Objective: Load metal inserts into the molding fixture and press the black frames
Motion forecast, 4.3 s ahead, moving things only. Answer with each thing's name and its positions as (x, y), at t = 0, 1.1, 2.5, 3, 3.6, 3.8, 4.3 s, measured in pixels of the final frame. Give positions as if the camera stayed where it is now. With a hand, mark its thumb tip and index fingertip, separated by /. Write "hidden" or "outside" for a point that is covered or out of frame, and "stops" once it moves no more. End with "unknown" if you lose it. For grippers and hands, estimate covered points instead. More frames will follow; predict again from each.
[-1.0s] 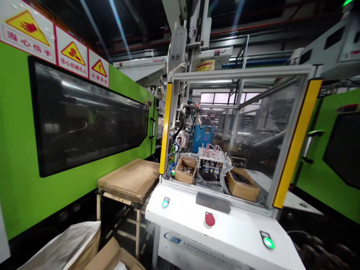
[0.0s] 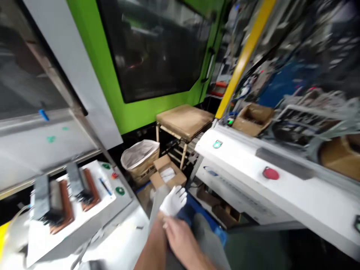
right hand: (165, 228)/(162, 224) (164, 225)/(157, 221) (172, 223)/(163, 226) (174, 225)/(163, 226) (171, 226)/(159, 221) stops

